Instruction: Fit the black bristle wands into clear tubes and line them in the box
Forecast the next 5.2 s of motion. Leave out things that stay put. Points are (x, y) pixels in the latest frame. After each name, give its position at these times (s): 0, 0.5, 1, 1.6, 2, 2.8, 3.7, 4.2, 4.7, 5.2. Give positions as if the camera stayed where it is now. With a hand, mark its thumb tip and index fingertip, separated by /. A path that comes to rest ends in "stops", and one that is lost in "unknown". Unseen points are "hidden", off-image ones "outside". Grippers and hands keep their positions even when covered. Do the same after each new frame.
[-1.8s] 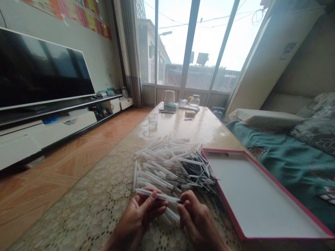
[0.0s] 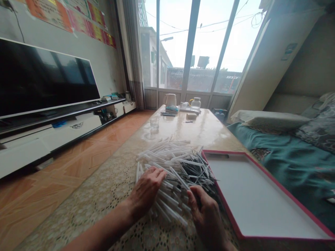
clear plastic tube (first): (180, 179) (180, 180) (173, 196) (169, 204) (169, 207) (216, 154) (212, 154) (215, 156) stops
clear plastic tube (second): hidden hidden hidden hidden hidden hidden hidden hidden (177, 203) (163, 200)
small clear cap (first): hidden (156, 177) (154, 191) (158, 202) (159, 206) (209, 146) hidden hidden hidden hidden
left hand: (160, 182)/(171, 179) (159, 177)/(162, 177) (156, 190)/(156, 190) (162, 197)/(157, 211) (161, 202)/(157, 217) (162, 196)/(164, 201) (166, 200)/(163, 212) (163, 206)/(160, 218) (171, 214)/(171, 221) (164, 199)/(170, 200)
right hand: (190, 192)/(186, 197) (189, 193)/(186, 196) (189, 206)/(190, 212) (180, 210)/(184, 218) (179, 212)/(182, 221) (222, 162)/(218, 163) (218, 156)/(219, 155) (186, 223)/(183, 219) (191, 203)/(195, 210) (185, 199)/(185, 205)

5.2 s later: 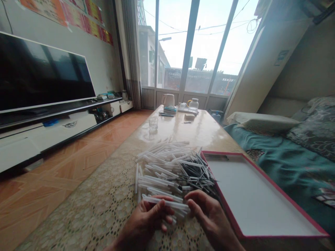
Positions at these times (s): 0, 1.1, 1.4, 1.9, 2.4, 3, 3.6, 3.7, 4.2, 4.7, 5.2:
clear plastic tube (second): (165, 202) (160, 197) (162, 199) (158, 193) (156, 195) (161, 198) (160, 198) (160, 198) stops
thin black wand (first): hidden (207, 198) (201, 203) hidden hidden hidden hidden hidden hidden hidden hidden
left hand: (167, 202)/(172, 202) (157, 195)/(160, 195) (158, 196)/(161, 197) (151, 192)/(154, 191) (156, 193)/(159, 195) (163, 196)/(163, 197) (164, 196)/(163, 197) (164, 196)/(163, 198) (166, 198)/(166, 199) stops
right hand: (188, 201)/(187, 207) (199, 199)/(198, 201) (186, 205)/(185, 205) (213, 196)/(211, 199) (200, 198)/(196, 203) (187, 206)/(185, 208) (182, 205)/(181, 207) (183, 205)/(182, 206) (184, 205)/(184, 215) stops

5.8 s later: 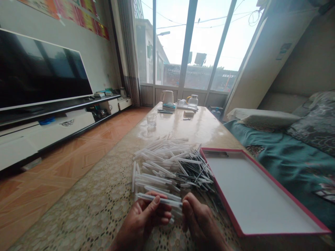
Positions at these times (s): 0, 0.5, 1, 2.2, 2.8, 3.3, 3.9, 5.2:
clear plastic tube (second): (160, 199) (160, 199) (162, 206) (198, 177) (175, 205) (173, 213) (176, 221) (213, 157)
small clear cap (second): hidden hidden hidden hidden (155, 201) (161, 209) (166, 217) hidden
left hand: (162, 197)/(165, 199) (163, 199)/(166, 199) (169, 208)/(173, 207) (183, 189)/(188, 189) (156, 195)/(156, 198) (164, 203)/(161, 207) (167, 215)/(163, 217) (161, 197)/(161, 202)
right hand: (184, 202)/(183, 215) (184, 202)/(183, 214) (186, 207)/(183, 213) (202, 190)/(199, 190) (190, 216)/(187, 217) (184, 215)/(185, 222) (182, 222)/(189, 237) (218, 156)/(216, 156)

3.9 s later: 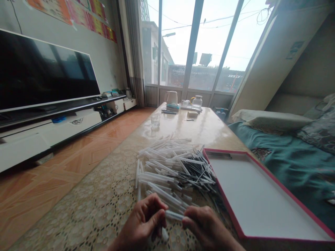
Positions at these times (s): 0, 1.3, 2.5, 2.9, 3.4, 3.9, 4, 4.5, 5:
clear plastic tube (second): (176, 216) (216, 158) (219, 159) stops
clear plastic tube (third): hidden hidden hidden (159, 199) (157, 195) (141, 185) (140, 185) (138, 184) (150, 189)
thin black wand (second): hidden hidden hidden hidden (191, 179) (180, 193) (180, 193) (180, 193) (186, 197)
left hand: (168, 211)/(165, 213) (163, 194)/(163, 199) (168, 201)/(167, 201) (164, 197)/(168, 199) (159, 191)/(161, 195) (141, 184)/(144, 186) (140, 184)/(144, 184) (139, 183)/(142, 184) (153, 188)/(155, 189)
right hand: (183, 219)/(189, 234) (221, 158)/(219, 158) (188, 174)/(185, 176) (176, 197)/(175, 197) (195, 183)/(190, 185) (195, 198)/(192, 205) (195, 199)/(193, 206) (196, 199)/(193, 206) (191, 200)/(187, 204)

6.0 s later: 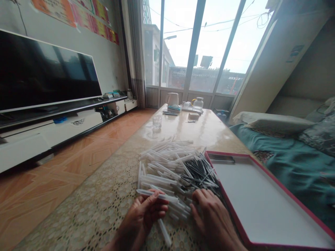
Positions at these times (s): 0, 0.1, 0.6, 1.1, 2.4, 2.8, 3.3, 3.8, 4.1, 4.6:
right hand: (198, 204)/(195, 207) (204, 199)/(201, 202) (217, 199)/(213, 206) (212, 198)/(204, 201) (184, 210)/(186, 210) (183, 208)/(186, 210) (183, 204)/(184, 210) (184, 205)/(184, 213) (183, 207)/(182, 211) (183, 205)/(184, 218)

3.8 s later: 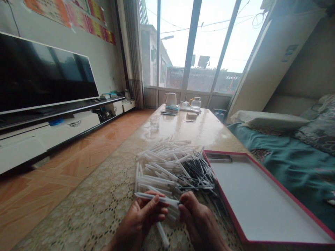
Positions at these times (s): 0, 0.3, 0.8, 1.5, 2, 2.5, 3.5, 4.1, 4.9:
clear plastic tube (third): (157, 199) (157, 199) (158, 199) (158, 200) (158, 200) (175, 186) (182, 179) (182, 180) (175, 197)
small clear cap (third): hidden hidden hidden hidden hidden hidden (175, 224) (175, 223) (157, 194)
left hand: (162, 198)/(162, 197) (162, 198)/(162, 198) (163, 198)/(163, 198) (162, 198)/(164, 199) (162, 199)/(164, 200) (169, 217)/(173, 212) (170, 226)/(172, 229) (171, 226)/(172, 228) (159, 192)/(158, 197)
right hand: (181, 205)/(181, 213) (180, 207)/(179, 212) (180, 206)/(181, 218) (181, 205)/(181, 217) (181, 204)/(183, 222) (186, 199)/(183, 205) (192, 192)/(188, 196) (193, 192)/(189, 190) (191, 203)/(186, 204)

